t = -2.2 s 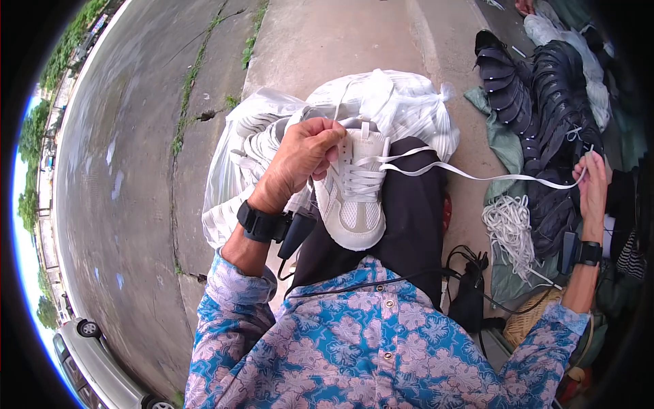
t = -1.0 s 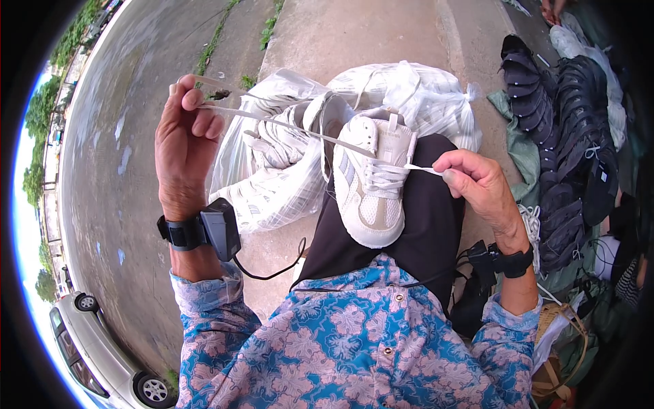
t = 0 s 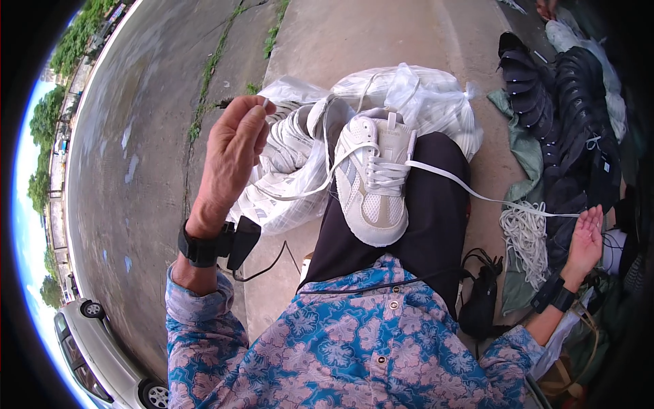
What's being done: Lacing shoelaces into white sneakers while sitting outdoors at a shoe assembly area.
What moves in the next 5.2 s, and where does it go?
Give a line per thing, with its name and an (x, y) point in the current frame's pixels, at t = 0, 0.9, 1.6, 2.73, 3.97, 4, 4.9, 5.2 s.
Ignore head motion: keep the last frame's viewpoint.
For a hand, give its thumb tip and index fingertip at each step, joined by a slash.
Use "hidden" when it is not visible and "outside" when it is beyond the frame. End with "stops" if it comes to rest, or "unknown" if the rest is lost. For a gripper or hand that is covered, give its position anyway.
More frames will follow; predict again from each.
white and beige sneaker: (374, 180) (381, 183) (378, 183) (383, 155) (382, 176) (382, 176) (376, 173) (373, 183)
white shoelace: (386, 166) (395, 166) (390, 167) (403, 165) (392, 158) (392, 157) (386, 154) (383, 162)
left hand: (254, 107)/(270, 110) (369, 155)/(362, 154) (366, 150)/(362, 149) (370, 157)/(365, 162) (390, 165)/(387, 162) (390, 164)/(387, 161) (365, 138)/(366, 134) (355, 126)/(357, 127)
right hand: (595, 228)/(598, 209) (491, 182)/(484, 172) (495, 190)/(489, 180) (424, 153)/(422, 144) (396, 169)/(397, 161) (397, 168)/(398, 161) (414, 156)/(417, 150) (408, 159)/(413, 155)

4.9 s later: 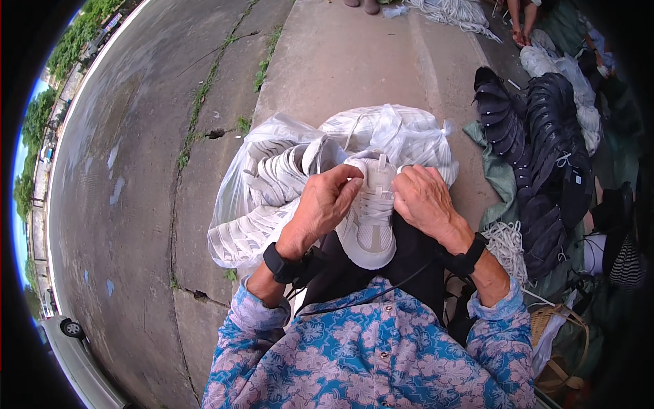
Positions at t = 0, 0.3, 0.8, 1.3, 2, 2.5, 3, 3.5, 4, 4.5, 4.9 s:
white and beige sneaker: (369, 213) (367, 222) (372, 222) (372, 222) (368, 219) (368, 230) (371, 232) (372, 233) (374, 221) (359, 192) (370, 220)
white shoelace: (376, 196) (375, 204) (387, 202) (385, 203) (382, 201) (396, 201) (405, 198) (404, 196) (381, 206) (391, 189) (385, 204)
left hand: (359, 182)/(359, 179) (354, 174)/(354, 174) (396, 164)/(393, 159) (402, 161)/(400, 158) (366, 173)/(364, 173) (386, 199)/(390, 189) (392, 196)/(389, 194) (388, 193)/(385, 190) (379, 185)/(375, 183) (396, 216)/(398, 210) (370, 184)/(371, 180)
right hand: (400, 197)/(403, 192) (395, 200)/(399, 196) (463, 187)/(467, 181) (413, 200)/(418, 199) (519, 196)/(522, 198) (477, 192)/(470, 178) (448, 198)/(449, 191) (431, 205)/(435, 199) (394, 200)/(400, 198) (388, 206)/(397, 202) (394, 202)/(398, 200)

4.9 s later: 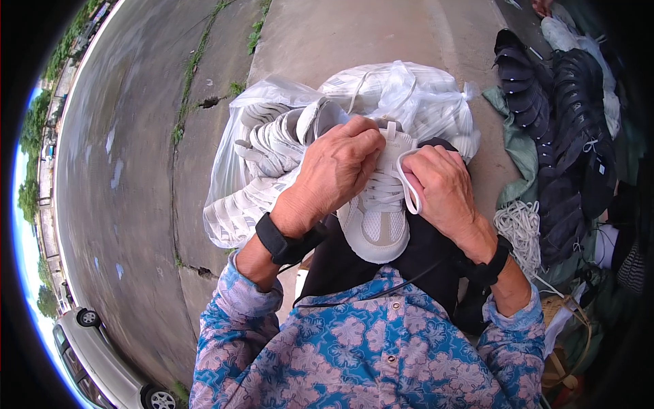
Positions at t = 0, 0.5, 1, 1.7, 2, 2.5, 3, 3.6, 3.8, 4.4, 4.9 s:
white shoelace: (394, 176) (395, 173) (391, 180) (398, 172) (401, 171) (393, 173) (390, 173) (383, 171) (384, 169) (414, 158) (399, 167)
left hand: (376, 152)/(377, 147) (370, 166)/(369, 160) (375, 167)/(374, 162) (374, 164)/(371, 157) (381, 162)/(375, 160) (313, 102)/(313, 96) (366, 148)/(362, 142) (133, 49)/(129, 47) (155, 53)/(150, 49) (411, 164)/(408, 154) (402, 174)/(402, 167)
right hand: (406, 173)/(411, 171) (407, 175)/(409, 171) (401, 169)/(399, 168) (408, 174)/(408, 160) (409, 174)/(409, 163) (440, 173)/(442, 165) (448, 171)/(448, 164) (432, 172)/(428, 165) (424, 165)/(417, 157) (432, 165)/(428, 142) (417, 153)/(415, 145)

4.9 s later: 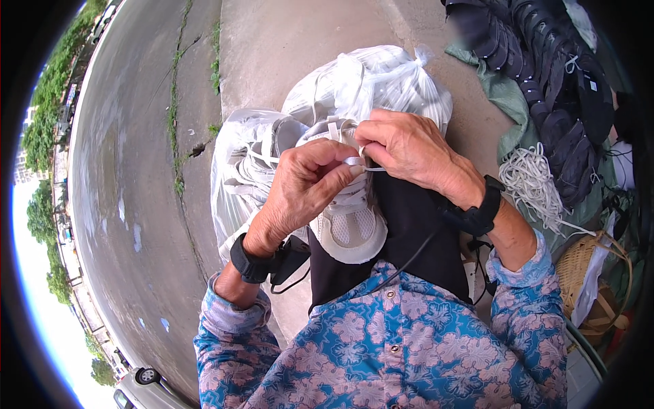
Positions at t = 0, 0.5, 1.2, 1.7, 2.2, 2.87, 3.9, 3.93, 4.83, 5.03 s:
white shoelace: (358, 164) (356, 158) (349, 166) (347, 175) (350, 173) (342, 175) (347, 179) (348, 179) (339, 176) (344, 176)
left hand: (358, 171)/(358, 164) (347, 164)/(351, 161) (338, 166)/(345, 157) (326, 165)/(327, 162) (333, 174)/(334, 166) (265, 144)/(259, 165) (333, 179)/(333, 170) (333, 178)/(332, 169) (318, 168)/(319, 170) (326, 177)/(322, 161)
right hand: (375, 142)/(370, 135) (513, 56)/(513, 61) (360, 162)/(347, 164) (381, 159)/(383, 159) (369, 151)/(381, 152) (355, 147)/(368, 151) (367, 160)/(362, 150) (368, 161)/(362, 151) (364, 168)/(358, 159) (362, 168)/(354, 156)

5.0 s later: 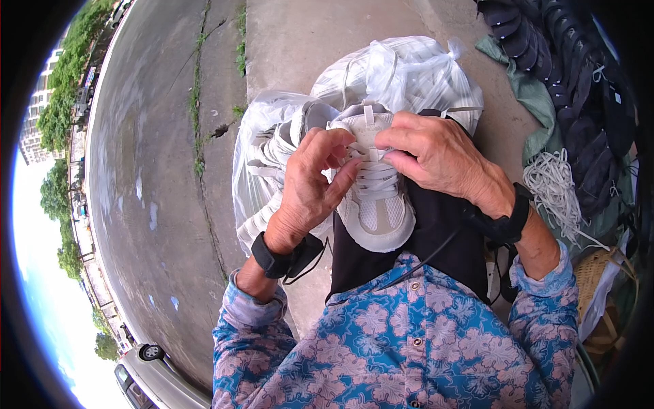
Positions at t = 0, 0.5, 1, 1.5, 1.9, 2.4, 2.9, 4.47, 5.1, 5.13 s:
left hand: (355, 163)/(351, 147) (361, 165)/(359, 159) (366, 158)/(349, 166) (358, 153)/(357, 140) (356, 154)/(352, 150) (326, 143)/(321, 149) (315, 153)/(312, 163) (359, 186)/(356, 180) (352, 188)/(351, 182) (351, 187)/(350, 181)
right hand: (392, 156)/(385, 144) (394, 158)/(389, 148) (404, 162)/(407, 162) (445, 147)/(446, 147) (427, 150)/(430, 147) (407, 160)/(416, 157) (436, 149)/(448, 147) (437, 158)/(435, 149) (437, 162)/(435, 155) (436, 162)/(434, 155)

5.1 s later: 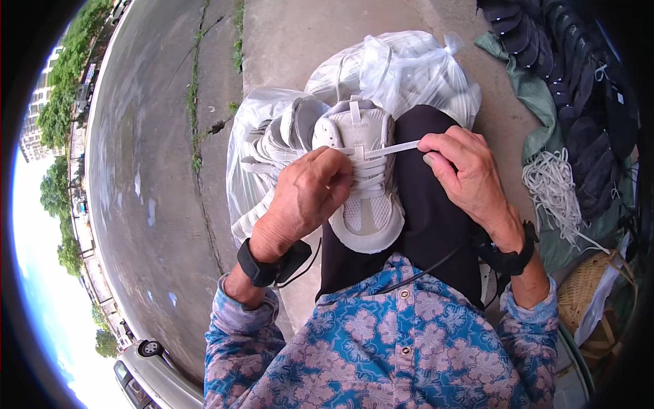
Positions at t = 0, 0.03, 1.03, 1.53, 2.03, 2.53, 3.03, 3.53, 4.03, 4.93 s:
left hand: (343, 180)/(341, 174) (342, 179)/(341, 173) (346, 167)/(339, 158) (329, 157)/(326, 154) (335, 133)/(332, 112) (335, 128)/(334, 109) (338, 131)/(337, 111) (338, 129)/(337, 109) (315, 136)/(315, 142) (260, 128)/(263, 126)
right hand: (431, 156)/(429, 148) (431, 156)/(428, 148) (432, 150)/(428, 141) (416, 162)/(408, 148) (415, 143)/(413, 137) (385, 157)/(382, 149) (384, 155)/(388, 147) (397, 152)/(401, 147) (411, 141)/(411, 134) (425, 152)/(428, 149)

